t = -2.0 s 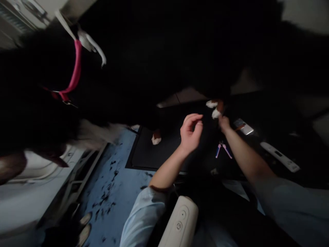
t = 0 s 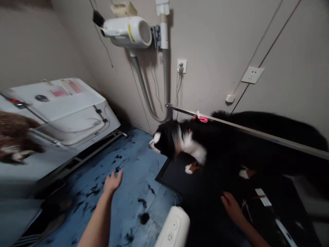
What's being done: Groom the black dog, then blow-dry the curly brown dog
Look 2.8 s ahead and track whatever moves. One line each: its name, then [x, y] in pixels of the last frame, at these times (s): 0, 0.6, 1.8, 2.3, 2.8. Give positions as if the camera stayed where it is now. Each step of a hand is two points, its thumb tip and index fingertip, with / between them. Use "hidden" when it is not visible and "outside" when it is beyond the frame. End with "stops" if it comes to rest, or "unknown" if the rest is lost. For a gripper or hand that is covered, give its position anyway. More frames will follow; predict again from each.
metal grooming comb: hidden hidden [208, 184] [269, 219] [321, 222]
pink grooming leash: [203, 119] [193, 128] [206, 143] stops
left hand: [124, 167]/[122, 168] [200, 138]/[197, 139] [199, 147]/[198, 151] [195, 175]/[201, 177] [260, 222]/[259, 230]
right hand: [222, 195]/[219, 195] [239, 229]/[234, 227] [217, 187]/[214, 192] [280, 238]/[262, 240] [323, 243]/[309, 238]

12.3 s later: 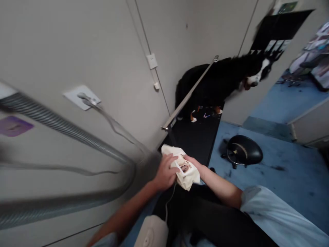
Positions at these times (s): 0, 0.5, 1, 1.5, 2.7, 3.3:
cream pack of wet wipes: [181, 167] [239, 164] [244, 174] [219, 173] [205, 164] [206, 162]
left hand: [179, 173]/[180, 173] [225, 159]/[224, 160] [229, 167]/[229, 174] [211, 165]/[211, 172] [201, 162]/[203, 167] [200, 159]/[202, 164]
right hand: [187, 159]/[182, 165] [228, 168]/[231, 154] [240, 179]/[239, 168] [220, 182]/[217, 179] [211, 172]/[210, 174] [239, 174]/[240, 179]

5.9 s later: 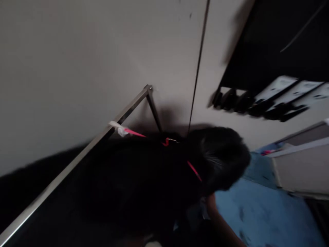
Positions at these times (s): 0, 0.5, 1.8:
white pet clipper: hidden [253, 87] [221, 94]
white wet wipe: [162, 239] [172, 217] [227, 203]
right hand: [219, 179]/[217, 177] [263, 67]/[258, 89] [228, 199]/[225, 203]

